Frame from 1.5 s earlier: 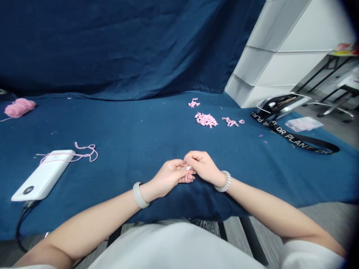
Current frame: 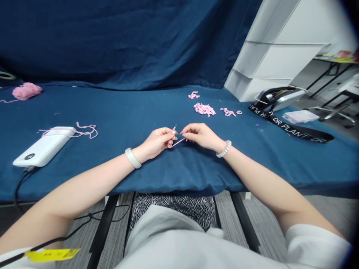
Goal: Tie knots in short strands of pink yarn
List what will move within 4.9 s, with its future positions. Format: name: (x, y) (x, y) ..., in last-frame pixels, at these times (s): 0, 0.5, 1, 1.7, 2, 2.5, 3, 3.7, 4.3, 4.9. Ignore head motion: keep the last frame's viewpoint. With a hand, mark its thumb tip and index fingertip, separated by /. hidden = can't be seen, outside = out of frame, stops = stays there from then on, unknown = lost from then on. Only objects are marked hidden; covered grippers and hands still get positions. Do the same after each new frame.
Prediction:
left hand: (178, 132)/(174, 135) (178, 133)/(174, 135) (179, 134)/(175, 137) (182, 139)/(177, 142) (184, 140)/(181, 144) (185, 143)/(182, 147) (184, 141)/(179, 143) (186, 144)/(182, 147) stops
right hand: (183, 135)/(181, 136) (182, 134)/(180, 128) (182, 133)/(182, 122) (182, 135)/(183, 127) (181, 136)/(182, 129) (180, 138)/(183, 131) (182, 130)/(179, 133) (181, 137)/(182, 141) stops

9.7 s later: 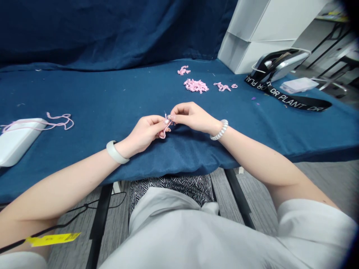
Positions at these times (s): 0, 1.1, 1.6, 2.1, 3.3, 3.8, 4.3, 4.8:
short pink yarn strand: (167, 126) (168, 123) (168, 124) (170, 135) (170, 117) (169, 125) (169, 128) (162, 110)
left hand: (173, 124)/(169, 127) (175, 125)/(170, 129) (175, 127)/(169, 131) (177, 135)/(171, 139) (172, 124)/(171, 124) (169, 132)/(168, 132) (167, 133)/(169, 134) (165, 118)/(164, 115)
right hand: (168, 118)/(172, 122) (170, 109)/(169, 115) (168, 126)/(165, 125) (171, 134)/(169, 133) (169, 108)/(174, 112) (165, 111)/(170, 116) (164, 120)/(171, 124) (164, 112)/(167, 116)

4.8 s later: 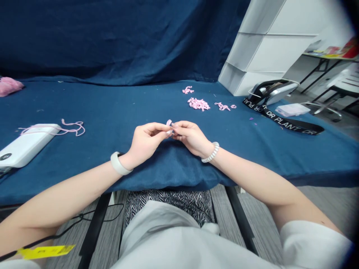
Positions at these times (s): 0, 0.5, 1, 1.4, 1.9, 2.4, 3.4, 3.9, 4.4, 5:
short pink yarn strand: (169, 125) (166, 124) (168, 126) (169, 126) (169, 129) (170, 127) (170, 135) (171, 138) (172, 136) (171, 134)
left hand: (171, 133)/(171, 130) (167, 126)/(166, 123) (170, 126)/(166, 123) (171, 130)/(164, 128) (172, 129)/(168, 131) (171, 128)/(168, 128) (174, 135)/(172, 136) (177, 139)/(172, 135) (177, 136)/(170, 137) (174, 132)/(168, 133)
right hand: (171, 128)/(173, 131) (169, 128)/(173, 131) (169, 128)/(172, 130) (170, 125)/(173, 129) (171, 127)/(172, 130) (171, 125)/(172, 129) (169, 133)/(169, 134) (167, 139)/(170, 113) (169, 134)/(172, 111) (171, 128)/(172, 131)

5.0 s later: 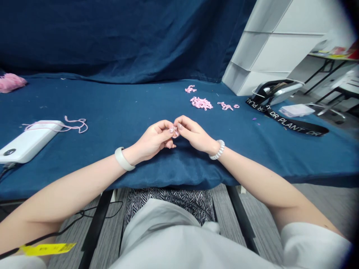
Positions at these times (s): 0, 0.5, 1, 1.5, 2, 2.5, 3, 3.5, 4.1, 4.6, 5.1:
right hand: (175, 126)/(175, 130) (177, 139)/(176, 133) (179, 135)/(178, 137) (181, 134)/(180, 133) (179, 133)/(179, 135) (178, 136)/(175, 132) (180, 132)/(178, 134) (181, 130)/(179, 131) (176, 140)/(176, 137) (176, 131)/(179, 136) (178, 132)/(181, 139)

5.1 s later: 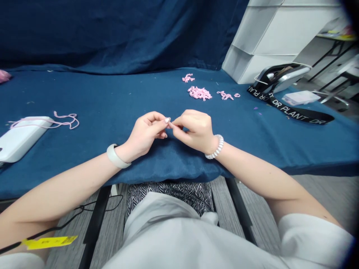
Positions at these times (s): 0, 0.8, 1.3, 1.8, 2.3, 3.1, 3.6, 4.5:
short pink yarn strand: (169, 123) (168, 125) (171, 135) (170, 136) (171, 136) (170, 138) (172, 146) (171, 129)
left hand: (173, 120)/(166, 123) (171, 123)/(162, 126) (174, 136)/(167, 136) (175, 136)/(167, 136) (174, 137)/(169, 136) (172, 133)/(167, 132) (170, 125)/(172, 135) (174, 131)/(171, 130)
right hand: (172, 125)/(177, 132) (173, 128)/(172, 129) (173, 138)/(173, 137) (171, 139)/(172, 139) (172, 139)/(172, 139) (175, 141)/(173, 142) (176, 146)/(177, 150) (169, 129)/(176, 134)

